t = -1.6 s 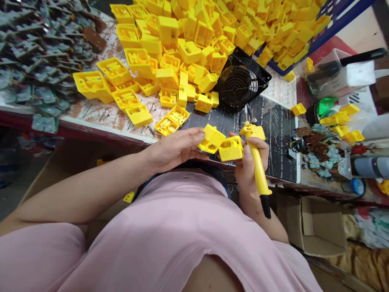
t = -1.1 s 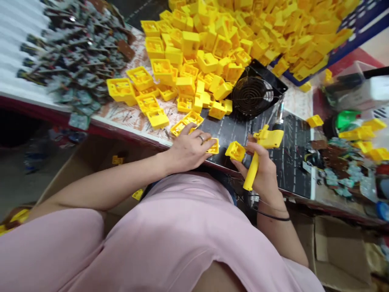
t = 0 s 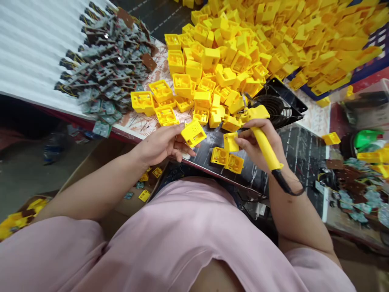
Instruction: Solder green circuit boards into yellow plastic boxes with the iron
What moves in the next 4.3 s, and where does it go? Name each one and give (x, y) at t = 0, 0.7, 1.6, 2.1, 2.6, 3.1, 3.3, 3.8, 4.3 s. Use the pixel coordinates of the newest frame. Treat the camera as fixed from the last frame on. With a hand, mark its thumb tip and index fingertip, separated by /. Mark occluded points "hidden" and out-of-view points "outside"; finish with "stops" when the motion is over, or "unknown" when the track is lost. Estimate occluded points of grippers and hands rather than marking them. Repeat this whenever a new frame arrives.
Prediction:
yellow soldering iron: (263, 140) (294, 140) (286, 144) (281, 149) (276, 149) (271, 150) (270, 150) (271, 154) (289, 160)
yellow plastic box: (193, 133) (205, 151) (206, 152) (206, 147) (212, 145) (214, 150) (214, 150) (213, 152) (203, 146)
yellow plastic box: (231, 142) (258, 149) (247, 146) (245, 147) (241, 154) (237, 156) (237, 157) (235, 158) (249, 157)
left hand: (191, 125)/(196, 138) (204, 156)/(210, 144) (203, 152)/(207, 148) (204, 153)/(208, 144) (204, 138)/(211, 146) (211, 140)/(214, 148) (210, 141)/(214, 149) (215, 143)/(213, 151) (206, 156)/(205, 144)
right hand: (232, 141)/(243, 128) (272, 152)/(286, 137) (253, 150)/(274, 138) (247, 153)/(268, 142) (251, 156)/(266, 144) (247, 156)/(261, 145) (247, 156)/(260, 145) (245, 159)/(258, 147) (256, 160)/(276, 150)

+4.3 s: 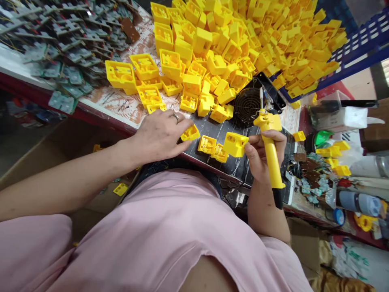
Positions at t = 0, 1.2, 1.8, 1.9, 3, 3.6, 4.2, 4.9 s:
yellow soldering iron: (270, 146) (273, 159) (270, 163) (270, 163) (237, 150) (244, 124) (238, 124) (237, 116)
yellow plastic box: (190, 133) (216, 132) (221, 138) (221, 138) hidden (191, 138) stops
yellow plastic box: (235, 144) (236, 152) (235, 153) (234, 153) (291, 139) stops
yellow plastic box: hidden hidden hidden hidden hidden (203, 111) (200, 113) (205, 121)
yellow plastic box: hidden hidden hidden hidden (220, 113) (216, 123) (213, 126) (225, 131)
left hand: (193, 144)/(192, 132) (221, 128)/(213, 136) (231, 139)/(220, 145) (230, 139)/(220, 145) (195, 149)/(208, 131) (199, 108)/(206, 107) (195, 112)/(199, 112) (208, 129)/(205, 117)
right hand: (242, 146)/(260, 137) (247, 156)/(263, 150) (247, 158)/(262, 151) (247, 158)/(262, 151) (214, 162)/(222, 150) (227, 128)/(225, 122) (218, 136)/(222, 125) (239, 129)/(228, 124)

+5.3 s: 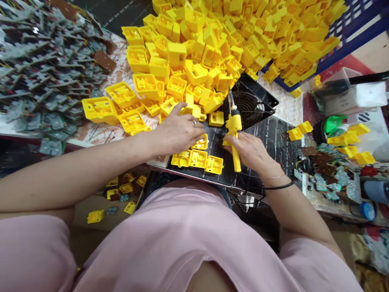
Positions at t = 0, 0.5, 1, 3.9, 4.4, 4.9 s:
yellow soldering iron: (235, 134) (245, 145) (233, 138) hidden (217, 160) (222, 161)
yellow plastic box: (227, 141) (227, 146) (223, 145) (222, 148) stops
yellow plastic box: (216, 118) (219, 118) (193, 124) (191, 140) stops
green and brown circuit board: hidden hidden hidden outside (173, 146) (187, 156)
left hand: (201, 132)/(202, 134) (211, 121)/(208, 121) (195, 113)/(198, 121) outside (177, 149)/(181, 150) (177, 139)/(184, 130)
right hand: (227, 146)/(225, 140) (226, 157)/(228, 150) (221, 147)/(221, 140) unknown

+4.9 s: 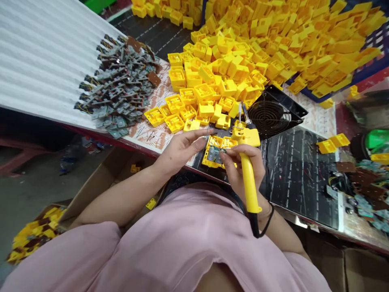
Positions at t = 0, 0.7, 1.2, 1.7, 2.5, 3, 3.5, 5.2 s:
yellow soldering iron: (247, 161) (248, 158) (246, 170) (300, 182) (217, 155) hidden hidden hidden
green and brown circuit board: (215, 155) (211, 175) (210, 176) (181, 149) hidden hidden hidden hidden
left hand: (209, 138)/(212, 132) (202, 137)/(202, 134) (201, 171)/(202, 167) (196, 138)/(186, 138) (178, 141)/(176, 140) (190, 152)/(189, 153) (197, 157)/(195, 160) (198, 157)/(195, 158)
right hand: (221, 154)/(231, 151) (224, 155)/(231, 154) (220, 168)/(227, 166) (318, 206)/(317, 151) (202, 163)/(200, 154) unknown

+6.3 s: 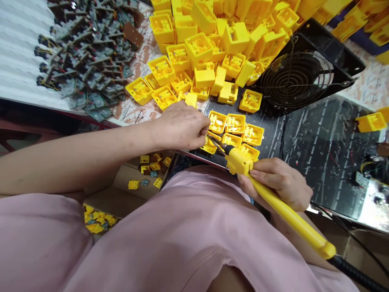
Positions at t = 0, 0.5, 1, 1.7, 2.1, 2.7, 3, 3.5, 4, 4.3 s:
yellow soldering iron: (263, 188) (277, 187) (303, 153) (285, 162) (280, 153) (278, 152) (272, 152) (264, 158) (359, 160) (330, 147)
green and brown circuit board: hidden hidden hidden hidden (39, 66) (93, 51) (225, 138) (217, 152) hidden hidden
left hand: (199, 135)/(195, 137) (197, 134)/(195, 137) (200, 127)/(198, 128) outside (20, 46)/(42, 45) (79, 52)/(83, 36) (213, 149)/(226, 153) (246, 130)/(232, 133) (200, 113)/(203, 114) (204, 113)/(205, 114)
right hand: (236, 172)/(251, 180) (251, 167)/(260, 171) (282, 151)/(275, 105) (258, 148)/(281, 126) (261, 151)/(277, 140) (248, 149)/(250, 131) (232, 144)/(244, 140) (226, 151)/(232, 153) (336, 175)/(366, 123) (316, 133)/(315, 117)

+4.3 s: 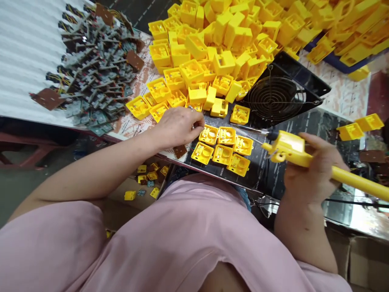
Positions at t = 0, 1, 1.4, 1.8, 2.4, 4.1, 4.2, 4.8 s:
yellow soldering iron: (307, 159) (264, 169) (271, 167) (276, 166) (264, 174) hidden hidden hidden
green and brown circuit board: (48, 99) (48, 99) (48, 99) (48, 99) (48, 99) hidden (44, 94) outside
left hand: (199, 126)/(200, 127) (200, 127)/(197, 129) (200, 127)/(198, 129) (197, 123)/(196, 125) (199, 132)/(195, 136) (55, 76)/(73, 82) (49, 85)/(52, 91) outside
right hand: (294, 146)/(293, 132) (240, 158)/(249, 163) (247, 155)/(268, 133) (252, 155)/(264, 142) (237, 166)/(248, 169) unknown

